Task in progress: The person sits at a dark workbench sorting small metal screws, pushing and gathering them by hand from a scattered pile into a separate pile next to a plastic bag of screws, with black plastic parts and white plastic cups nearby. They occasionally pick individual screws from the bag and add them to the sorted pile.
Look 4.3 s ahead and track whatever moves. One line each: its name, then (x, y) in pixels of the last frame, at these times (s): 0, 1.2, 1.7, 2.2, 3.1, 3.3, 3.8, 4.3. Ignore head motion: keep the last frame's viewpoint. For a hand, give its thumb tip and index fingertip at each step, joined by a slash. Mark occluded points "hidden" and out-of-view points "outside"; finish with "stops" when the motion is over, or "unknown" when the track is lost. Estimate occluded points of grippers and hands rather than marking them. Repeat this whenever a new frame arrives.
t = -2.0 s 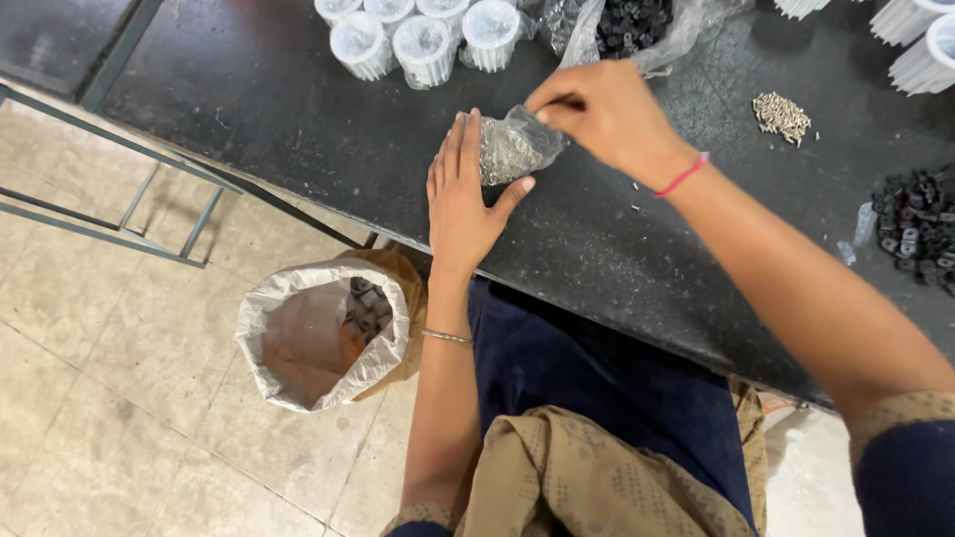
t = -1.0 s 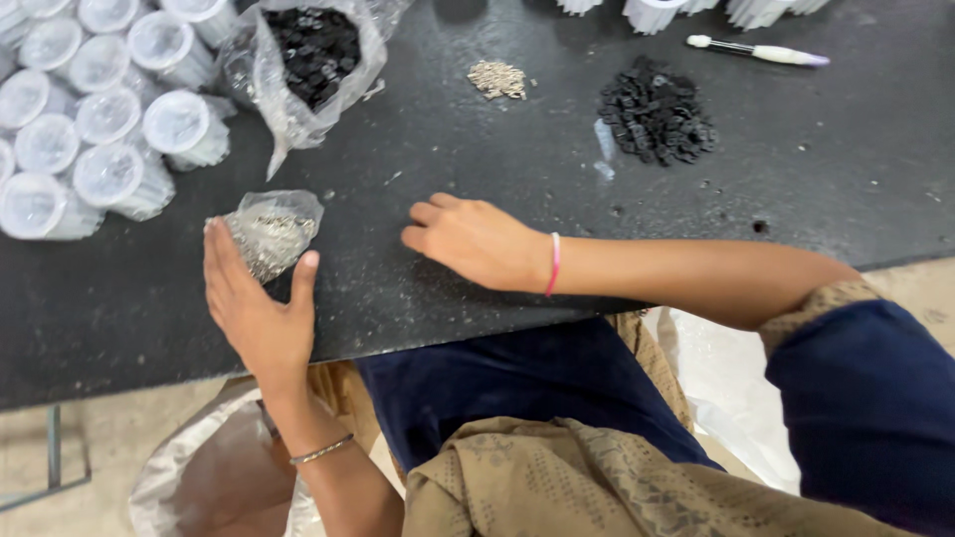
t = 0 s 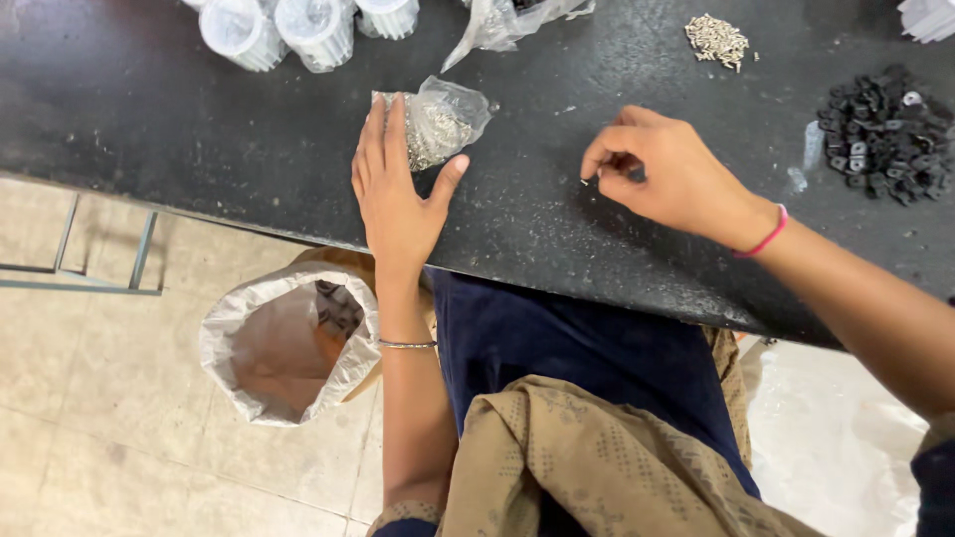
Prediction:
small clear plastic bag of screws: (439, 125) (425, 132) (417, 130) (364, 94) (402, 110) stops
left hand: (467, 157)/(394, 96) (450, 171)/(365, 103) (434, 172)/(392, 151) (347, 124)/(328, 123) (295, 163)/(257, 148) (293, 161)/(262, 148) (279, 161)/(258, 154) (290, 164)/(271, 156)
right hand: (605, 177)/(595, 169) (446, 108)/(432, 98) (431, 109)/(412, 100) (385, 57)/(364, 40) (522, 184)/(509, 185) (520, 186)/(507, 185) (503, 191)/(488, 184) (477, 193)/(466, 197)

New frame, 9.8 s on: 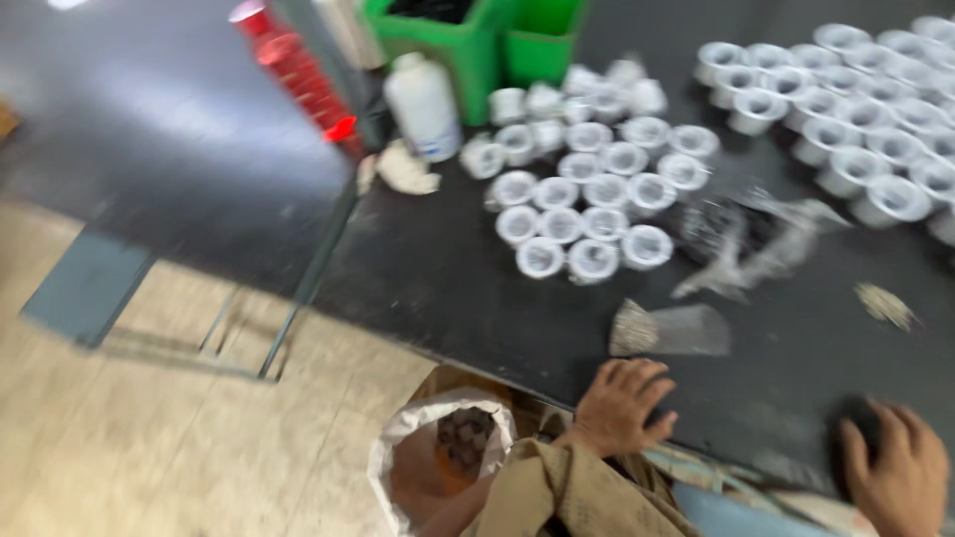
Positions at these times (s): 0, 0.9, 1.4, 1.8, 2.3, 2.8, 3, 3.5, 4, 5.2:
left hand: (669, 417)/(667, 383) (714, 413)/(712, 383) (739, 425)/(740, 399) (731, 419)/(731, 395) (736, 417)/(737, 393) (737, 417)/(737, 394) (739, 417)/(739, 394) (729, 412)/(731, 387) (688, 383)/(692, 362) (560, 322)/(558, 302)
right hand: (843, 421)/(870, 407) (912, 428)/(937, 408) outside (941, 437)/outside (943, 435)/outside (948, 433)/outside (948, 432)/outside (933, 423)/(951, 412) (900, 400)/(919, 391) (859, 397)/(875, 389)

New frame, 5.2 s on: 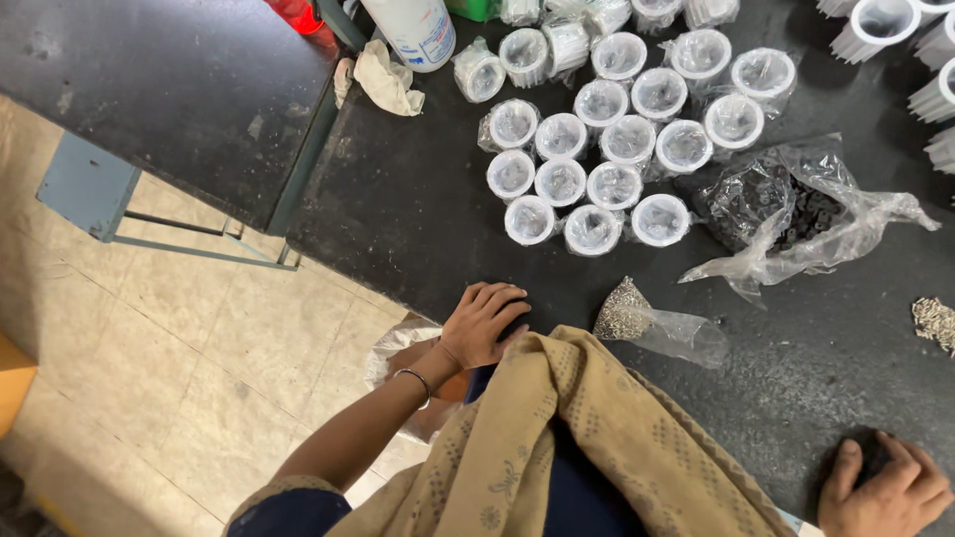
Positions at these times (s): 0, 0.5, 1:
left hand: (524, 329)/(526, 306) (521, 346)/(525, 316) (512, 352)/(512, 332)
right hand: (851, 458)/(875, 454) (867, 433)/(898, 438) unknown

